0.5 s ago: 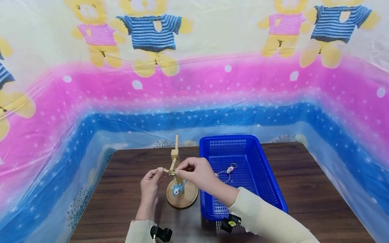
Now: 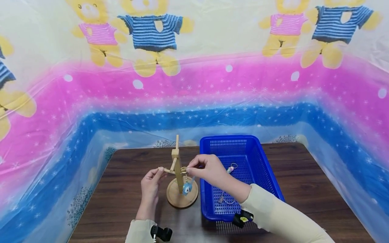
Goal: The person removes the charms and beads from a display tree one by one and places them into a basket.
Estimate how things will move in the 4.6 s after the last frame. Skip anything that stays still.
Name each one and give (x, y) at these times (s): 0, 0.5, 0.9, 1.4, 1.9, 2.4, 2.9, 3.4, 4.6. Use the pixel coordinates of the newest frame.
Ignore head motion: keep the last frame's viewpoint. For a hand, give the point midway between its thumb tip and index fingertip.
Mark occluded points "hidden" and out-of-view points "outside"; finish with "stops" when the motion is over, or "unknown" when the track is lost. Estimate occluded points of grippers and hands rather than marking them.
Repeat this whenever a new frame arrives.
blue cartoon charm keychain: (187, 185) (208, 177) (216, 171) (222, 169) (228, 171) (231, 176) (234, 183) (238, 184) (235, 178)
right hand: (185, 167) (205, 160) (212, 155) (219, 154) (224, 156) (228, 162) (231, 168) (235, 168) (235, 163)

